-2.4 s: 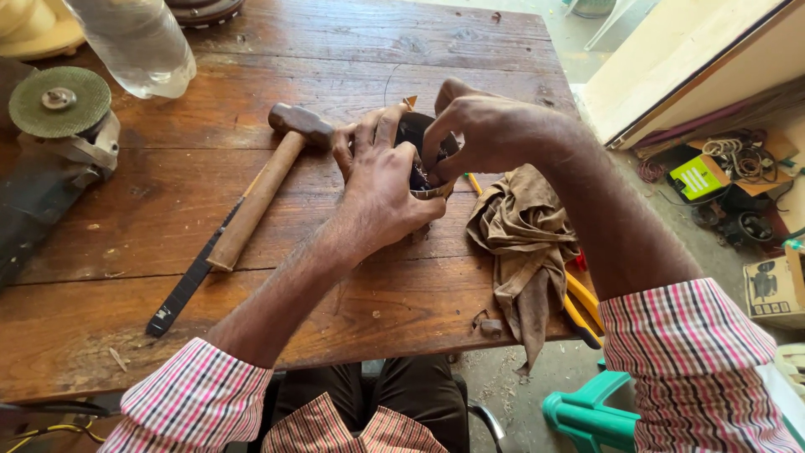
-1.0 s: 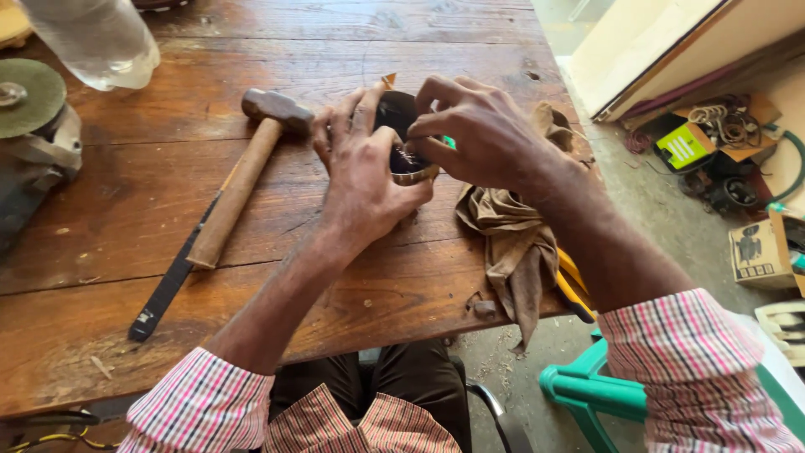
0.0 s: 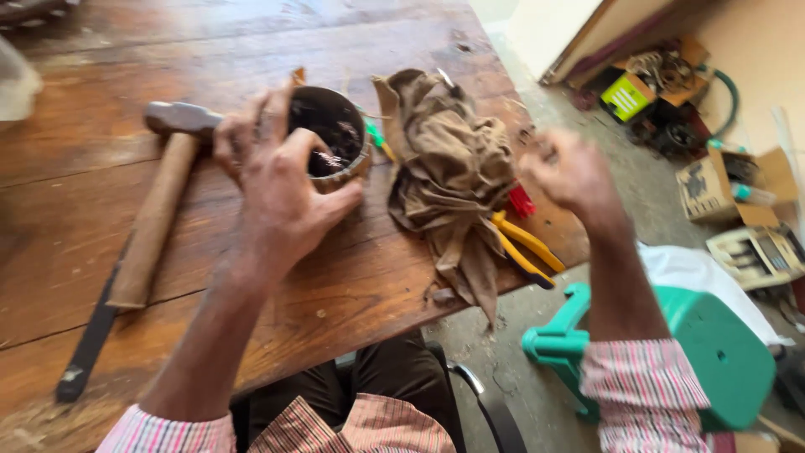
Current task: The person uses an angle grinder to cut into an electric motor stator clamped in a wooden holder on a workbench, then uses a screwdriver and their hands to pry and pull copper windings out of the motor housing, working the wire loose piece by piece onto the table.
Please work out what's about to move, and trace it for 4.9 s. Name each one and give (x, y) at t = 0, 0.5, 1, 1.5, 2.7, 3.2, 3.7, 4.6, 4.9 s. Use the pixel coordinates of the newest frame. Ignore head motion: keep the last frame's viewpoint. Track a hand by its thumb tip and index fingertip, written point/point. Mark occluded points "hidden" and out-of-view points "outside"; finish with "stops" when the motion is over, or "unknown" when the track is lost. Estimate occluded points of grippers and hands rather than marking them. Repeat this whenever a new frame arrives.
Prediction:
red-handled screwdriver: (518, 198) (553, 173) (551, 208) (528, 201) (498, 194) (483, 196) stops
left hand: (362, 192)/(323, 163) (361, 189)/(329, 153) (366, 189)/(326, 158) (362, 184)/(324, 161) (361, 187)/(325, 162) (360, 185)/(324, 159) (358, 193)/(322, 164) (363, 188)/(324, 154) (378, 183)/(332, 142)
right hand: (525, 158)/(525, 140) (566, 165)/(554, 181) (591, 228)/(582, 211) (556, 227)/(551, 192) (504, 214)/(524, 187) unknown

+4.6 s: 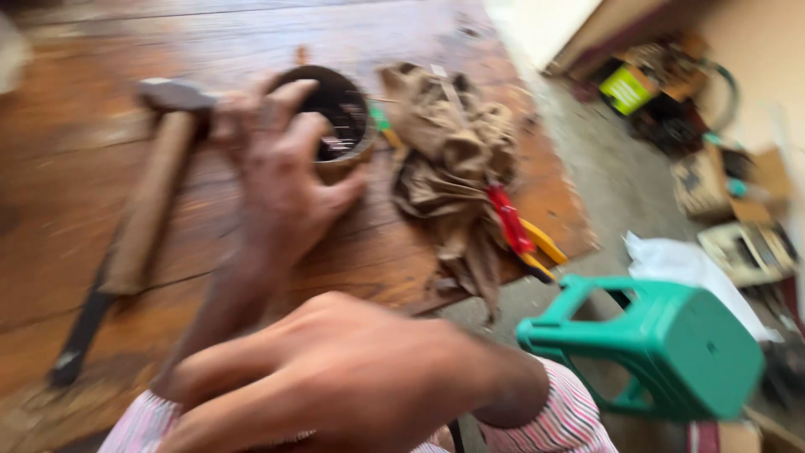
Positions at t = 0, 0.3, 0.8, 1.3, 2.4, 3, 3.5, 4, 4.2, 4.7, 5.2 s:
yellow finned motor stator: (330, 122) (339, 114) (350, 107) (348, 107) (330, 88) (321, 130) (318, 130) (334, 165) (339, 182) (346, 211) (350, 223)
left hand: (366, 175)/(327, 139) (381, 170)/(336, 126) (389, 168)/(343, 123) (376, 160)/(334, 113) (381, 165)/(327, 103) (264, 118)/(228, 102) (264, 117)/(238, 101) (280, 187)/(252, 138) (299, 226)/(257, 161) (301, 258)/(286, 216) (288, 218)/(297, 194)
right hand: (274, 452)/(215, 442) outside outside (82, 270)/(112, 249) (318, 163)/(304, 126) (406, 122)/(415, 80) (361, 129)/(359, 80) (375, 196)/(387, 126) (387, 228)/(407, 160) (402, 267)/(432, 223) (316, 316)/(435, 208)

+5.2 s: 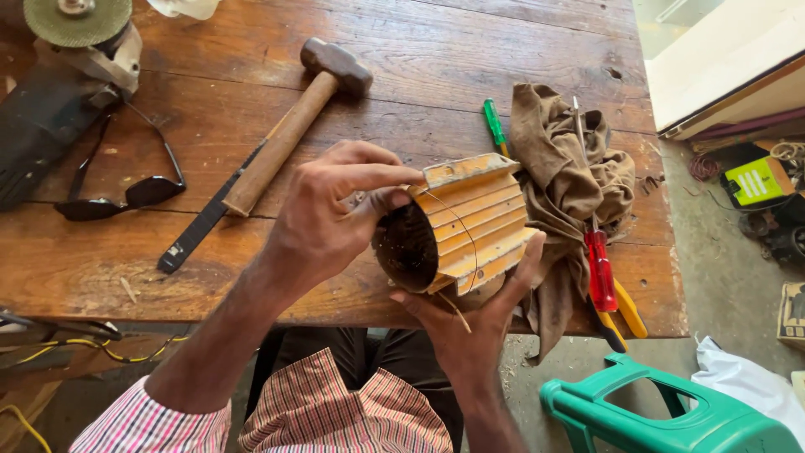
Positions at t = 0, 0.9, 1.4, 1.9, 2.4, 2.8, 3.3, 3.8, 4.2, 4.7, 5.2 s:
yellow finned motor stator: (455, 224) (462, 189) (433, 180) (429, 148) (409, 155) (434, 152) (433, 153) (417, 144) (419, 156) (410, 160) (416, 190)
left hand: (401, 199)/(418, 181) (434, 123)/(446, 110) (342, 141)/(353, 135) (302, 214)/(314, 188) (411, 216)/(387, 159) (469, 195)/(430, 151) (455, 220)/(425, 134) (428, 187)/(403, 183) (418, 179)/(408, 178) (404, 167)/(385, 155) (400, 150)/(405, 135)
right hand: (393, 299)/(541, 237) (507, 258)/(510, 220) (468, 231)/(479, 208) (455, 174)/(486, 140) (484, 238)/(501, 187) (591, 229)/(608, 190) (540, 208)/(555, 195) (537, 202)/(555, 191) (536, 203)/(561, 184) (537, 205)/(557, 189) (537, 203)/(555, 194)

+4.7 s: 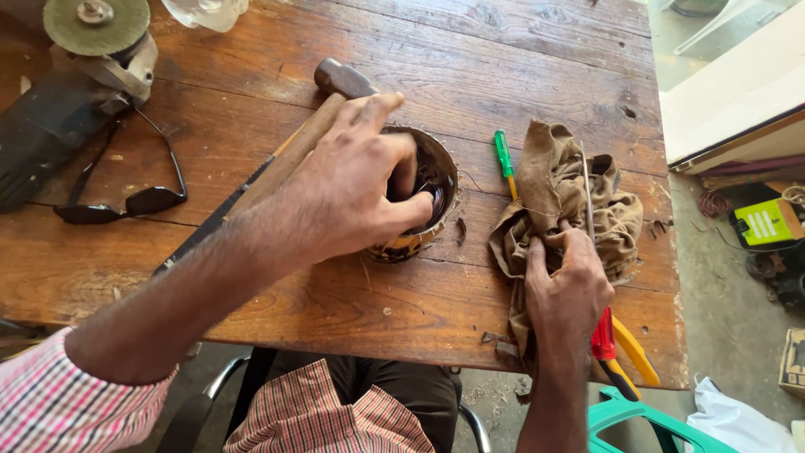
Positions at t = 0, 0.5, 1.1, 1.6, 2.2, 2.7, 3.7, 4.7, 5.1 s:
yellow finned motor stator: (413, 196) (416, 226) (411, 208) (424, 186) (414, 203) (407, 215) (413, 195) (404, 177) (404, 177)
thin copper wire strand: hidden hidden hidden hidden hidden hidden (465, 82) (477, 76) (443, 190)
left hand: (406, 200)/(388, 187) (404, 183)/(410, 167) (424, 186)/(404, 145) (456, 234)/(428, 167) (453, 172)/(429, 209) (443, 146)/(442, 152) (429, 124)/(441, 116) (400, 76)/(429, 69) (322, 171)/(336, 168)
right hand: (539, 243)/(561, 229) (539, 241)/(559, 233) (538, 241)/(559, 233) (535, 240)/(557, 233) (537, 242)/(559, 235) (563, 227)/(579, 214) (443, 158)/(465, 148) (561, 53)/(580, 52) (572, 224)/(569, 219)

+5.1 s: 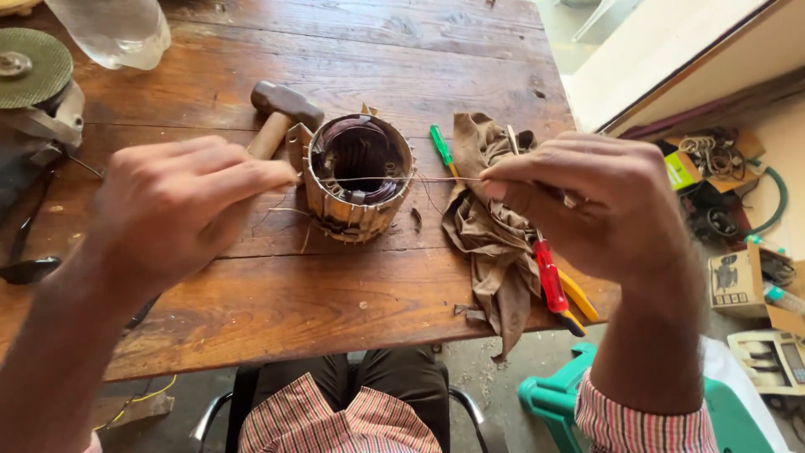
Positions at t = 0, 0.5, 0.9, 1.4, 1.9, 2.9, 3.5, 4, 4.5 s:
yellow finned motor stator: (356, 176) (356, 176) (356, 176) (358, 192) (361, 197) (366, 177) stops
thin copper wire strand: (390, 179) (173, 66) (231, 55) (297, 43) (357, 32) (363, 141) (364, 141) hidden hidden
left hand: (277, 182)/(290, 177) (173, 145)/(185, 128) (250, 120)/(233, 67) (361, 93)/(385, 77) (359, 93)/(374, 80) (360, 189)/(364, 172) (365, 174)/(359, 168) (363, 167)/(359, 140) (368, 175)/(369, 152)
right hand: (498, 186)/(496, 184) (535, 155)/(538, 134) (391, 183)/(389, 169) (380, 189)/(375, 173) (379, 174)/(383, 169) (375, 169)/(374, 136) (364, 166)/(366, 97) (366, 150)/(368, 115) (379, 158)/(381, 140)

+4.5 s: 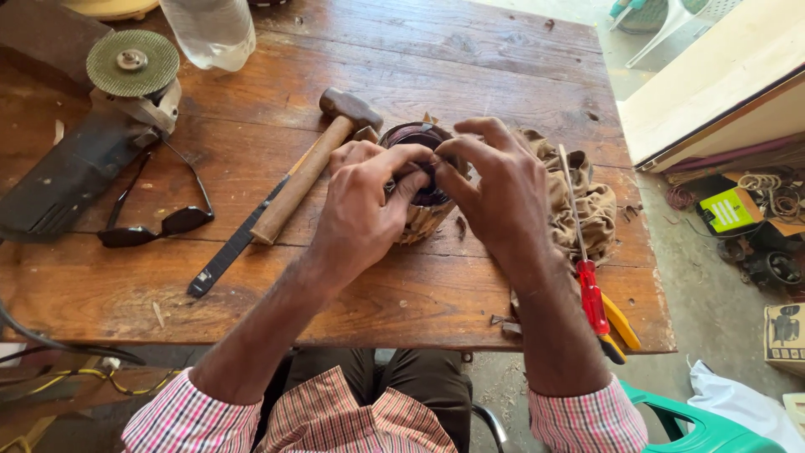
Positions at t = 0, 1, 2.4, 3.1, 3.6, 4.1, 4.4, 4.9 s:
yellow finned motor stator: (420, 182) (407, 176) (407, 176) (407, 176) (407, 176) (428, 184) (421, 188) (430, 155)
black sunglasses: (159, 218) (159, 218) (152, 203) (127, 186) (123, 240) stops
left hand: (426, 181)/(429, 159) (401, 248)/(400, 233) (254, 154)/(238, 169) (194, 213)/(180, 210) (347, 202)/(341, 182) (434, 180)/(416, 186) (447, 133)/(438, 149) (440, 72)/(428, 109)
right hand: (437, 166)/(441, 149) (411, 197)/(426, 178) (536, 247)/(547, 236) (535, 260)/(550, 248) (530, 261)/(548, 244) (473, 191)/(492, 156) (438, 156)/(431, 120) (451, 126)/(454, 122)

